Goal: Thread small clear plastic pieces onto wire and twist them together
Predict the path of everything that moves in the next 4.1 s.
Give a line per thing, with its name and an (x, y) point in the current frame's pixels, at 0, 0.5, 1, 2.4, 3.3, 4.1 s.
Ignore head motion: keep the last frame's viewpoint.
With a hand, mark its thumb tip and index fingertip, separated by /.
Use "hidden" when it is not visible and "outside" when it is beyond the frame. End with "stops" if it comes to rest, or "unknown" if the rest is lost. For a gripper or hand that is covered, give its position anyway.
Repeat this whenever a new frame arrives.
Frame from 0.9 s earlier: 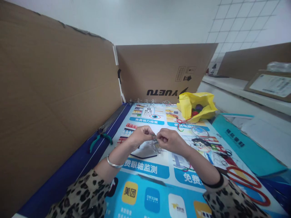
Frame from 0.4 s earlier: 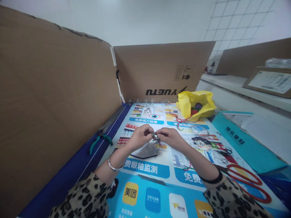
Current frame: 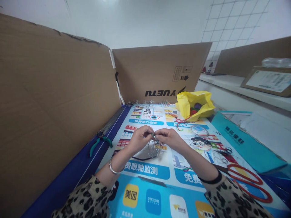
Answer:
right hand: (156, 137)/(154, 138) (160, 137)/(159, 137) (160, 135)/(160, 135) (157, 136)/(153, 132) (156, 138)/(155, 141) (157, 139)/(155, 140)

